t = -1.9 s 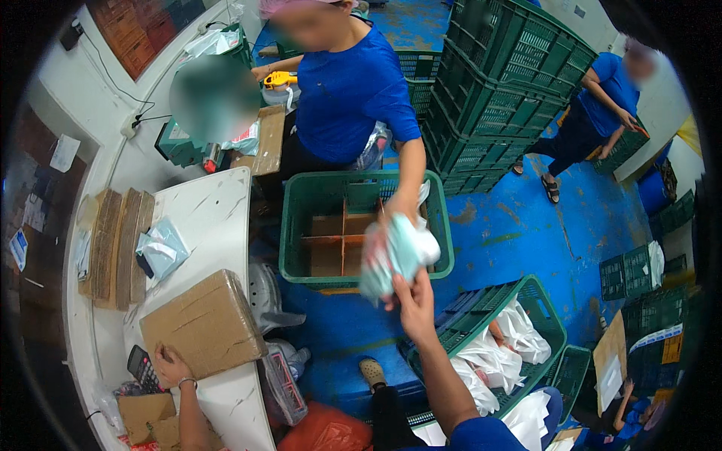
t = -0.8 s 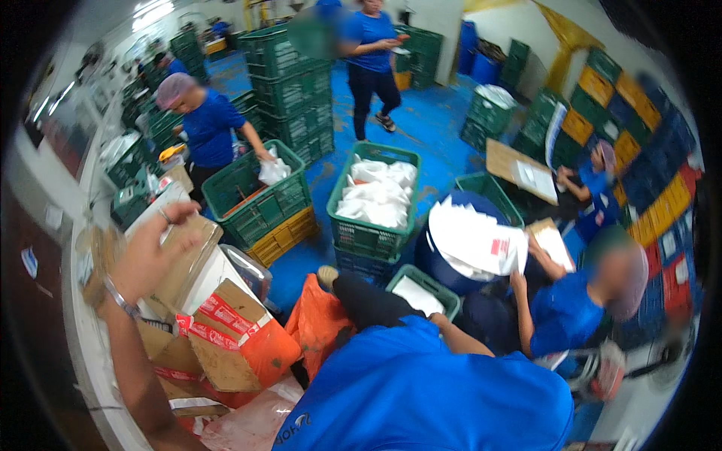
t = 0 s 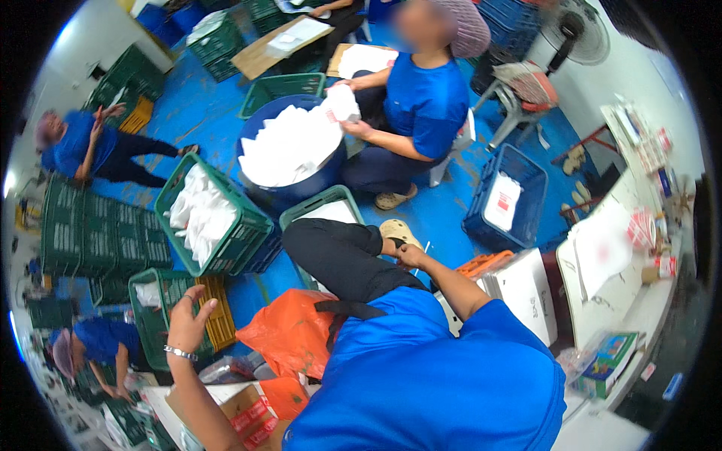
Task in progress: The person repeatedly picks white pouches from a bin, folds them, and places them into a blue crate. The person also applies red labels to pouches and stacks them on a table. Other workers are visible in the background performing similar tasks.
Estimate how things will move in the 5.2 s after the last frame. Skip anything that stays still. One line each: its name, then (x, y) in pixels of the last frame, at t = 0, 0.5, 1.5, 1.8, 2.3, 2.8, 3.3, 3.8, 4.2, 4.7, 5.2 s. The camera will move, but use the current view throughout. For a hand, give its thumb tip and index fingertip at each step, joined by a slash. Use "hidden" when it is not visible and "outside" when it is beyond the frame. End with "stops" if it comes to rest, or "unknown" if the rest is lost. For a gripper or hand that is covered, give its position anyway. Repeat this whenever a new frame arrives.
white pouch with red label: (601, 253) (601, 253) (601, 253) (601, 253) (601, 253) (607, 247) (604, 222) (560, 128) (519, 174) (469, 180) (431, 201)
left hand: (214, 303)/(202, 289) (311, 294)/(300, 288) (422, 244)/(411, 258) (455, 190)/(447, 192) (548, 250)/(559, 247) (576, 250)/(577, 248) (592, 186)/(597, 186) (528, 68)/(550, 77) (499, 153)/(490, 152) (446, 194)/(435, 178) (401, 249)/(398, 239)
right hand: (392, 251)/(394, 257) (432, 233)/(427, 243) (475, 232)/(475, 233) (498, 206)/(500, 203) (573, 291)/(580, 284) (583, 286)/(586, 285) (602, 256)/(602, 248) (591, 177)/(578, 160) (529, 205)/(538, 193) (505, 201)/(507, 184) (446, 181)/(436, 177)

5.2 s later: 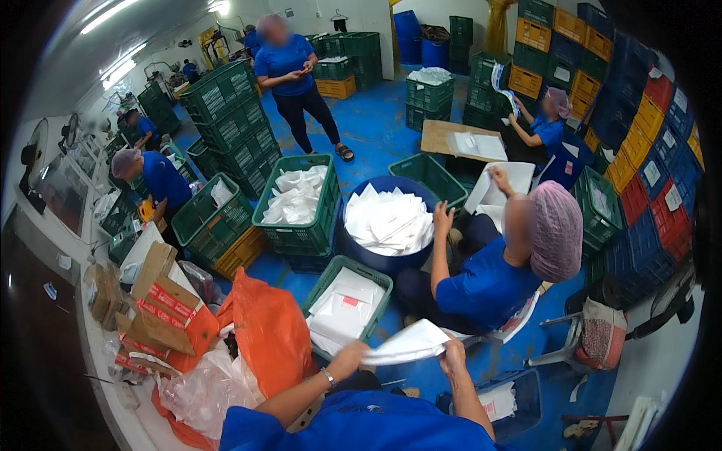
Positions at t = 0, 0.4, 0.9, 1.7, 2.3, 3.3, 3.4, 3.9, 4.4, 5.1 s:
white pouch with red label: (406, 344) (387, 318) (366, 291) (362, 316) (338, 309) hidden hidden hidden hidden hidden
white pouch with red label: outside outside outside outside outside outside outside outside (424, 376) (381, 359)
left hand: (356, 348)/(363, 342) (343, 290)/(363, 293) (308, 266)/(333, 267) (321, 334)/(317, 327) (305, 316)/(301, 310) (394, 333)/(392, 330) (399, 334)/(398, 331) (427, 373)/(430, 368) (436, 373)/(446, 371) (373, 360)/(366, 351)
right hand: (434, 344)/(432, 336) (445, 309)/(422, 291) (422, 293)/(417, 272) (400, 338)/(398, 330) (376, 321)/(373, 313) outside outside outside (449, 385)/(444, 390) (405, 353)/(406, 354)

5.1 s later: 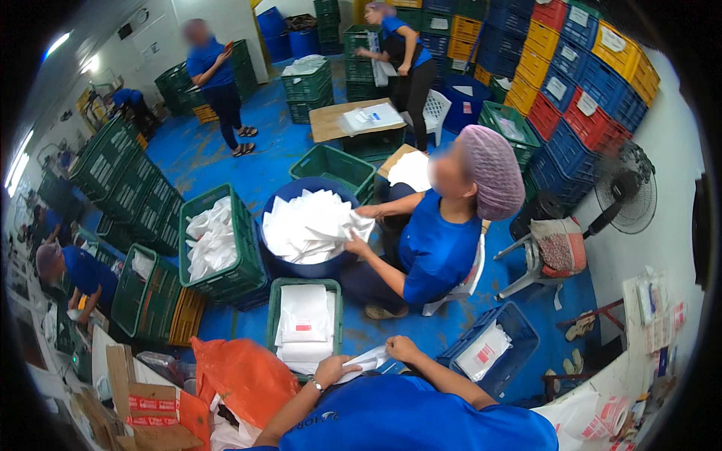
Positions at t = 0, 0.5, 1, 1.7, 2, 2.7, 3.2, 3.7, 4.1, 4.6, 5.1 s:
white pouch with red label: (365, 362) (334, 350) (294, 344) (312, 333) (319, 336) (304, 333) (286, 341) (287, 325) (267, 286) (330, 357) (302, 328)
left hand: (360, 369)/(348, 363) (306, 372)/(300, 369) (253, 349)/(263, 338) (262, 361)/(277, 348) (287, 359)/(290, 358) (272, 369)/(270, 364) (204, 359)/(211, 339) (215, 355)/(236, 340) (245, 346)/(225, 346) (302, 380)/(295, 378) (306, 404)/(307, 405)
right hand: (385, 347)/(386, 347) (369, 337)/(366, 332) (322, 326)/(311, 330) (319, 274)/(308, 284) (331, 306)/(326, 303) (327, 315)/(320, 313) (311, 287)/(289, 299) (319, 299)/(299, 283) (322, 294)/(315, 274) (350, 335)/(343, 333) (323, 330)/(317, 320)

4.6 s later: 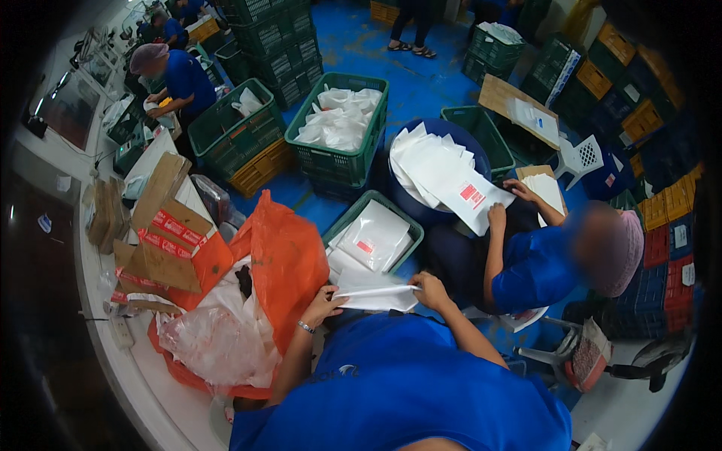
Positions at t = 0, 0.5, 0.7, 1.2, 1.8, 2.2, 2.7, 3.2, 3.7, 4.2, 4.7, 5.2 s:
white pouch with red label: (376, 292) (368, 248) (376, 237) (376, 237) (376, 237) (376, 237) (376, 237) (376, 237) (376, 237) hidden hidden hidden
white pouch with red label: hidden hidden hidden hidden hidden (483, 377) (445, 297) (416, 293) (422, 292) (437, 282) (428, 286) (426, 278)
left hand: (343, 296)/(335, 290) (324, 317)/(322, 318) (334, 329)/(329, 329) (385, 292)/(377, 288) (437, 337)/(435, 329) (489, 364)/(502, 358) (435, 313)/(443, 304) (418, 306)/(410, 301) (381, 305)/(388, 297) (386, 239)/(416, 234) (381, 243)/(410, 241) (396, 293)/(386, 276)
right hand: (416, 290)/(412, 284) (391, 266)/(393, 254) (388, 287)/(388, 281) (499, 358)/(501, 360) (511, 403)/(511, 403) (498, 373)/(497, 367) (446, 321)/(453, 318) (450, 314)/(447, 309) (460, 307)/(458, 294) (509, 301)/(489, 289) (485, 313)/(463, 306) (458, 307)/(470, 287)

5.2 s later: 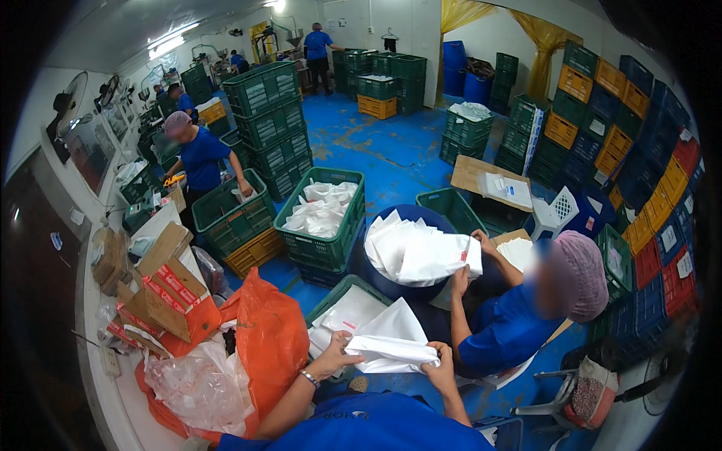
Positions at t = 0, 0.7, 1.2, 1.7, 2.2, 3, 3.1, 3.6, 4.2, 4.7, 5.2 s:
white pouch with red label: (391, 342) (373, 343) (399, 329) (386, 336) (399, 298) (352, 324) (359, 312) stops
white pouch with red label: hidden hidden hidden hidden hidden hidden hidden outside outside outside (467, 430)
left hand: (358, 351)/(350, 338) (340, 324)/(346, 320) (337, 285)/(363, 283) (337, 302)/(357, 308) (345, 321)/(336, 301) (304, 376)/(298, 372) (300, 387)/(296, 386) (330, 378)/(323, 381) (415, 363)/(413, 362) (410, 387)/(407, 386) (453, 430)/(455, 417)
right hand: (420, 363)/(430, 344) (413, 358)/(403, 347) (475, 332)/(446, 318) (445, 342)/(434, 329) (440, 336)/(457, 319) (365, 330)/(365, 322) (359, 335)/(360, 326) (466, 428)/(467, 428) outside outside (443, 419)/(440, 416)

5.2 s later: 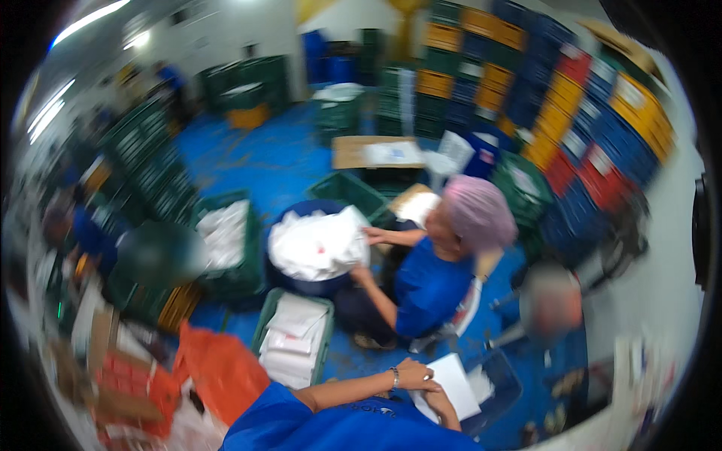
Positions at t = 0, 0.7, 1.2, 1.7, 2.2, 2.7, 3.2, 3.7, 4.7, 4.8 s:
white pouch with red label: (447, 387) (318, 380) (309, 347) (316, 354) (313, 357) (293, 341) (319, 320) (316, 333) (303, 373) (299, 368)
left hand: (434, 392)/(430, 380) (288, 387)/(287, 382) (270, 352)/(279, 343) (274, 356)/(292, 350) (293, 371)/(279, 369) (263, 339)/(273, 331) (256, 325)/(279, 317) (262, 337)/(285, 331) (287, 396)/(277, 394) (283, 395)/(275, 393)
right hand: (420, 386)/(416, 384) (358, 358)/(356, 354) (352, 320)/(331, 318) (359, 322)/(345, 326) (355, 349)/(354, 336) (341, 336)/(325, 333) (383, 283)/(346, 287) (362, 298)/(346, 298) (345, 358)/(333, 353) (338, 352)/(325, 349)

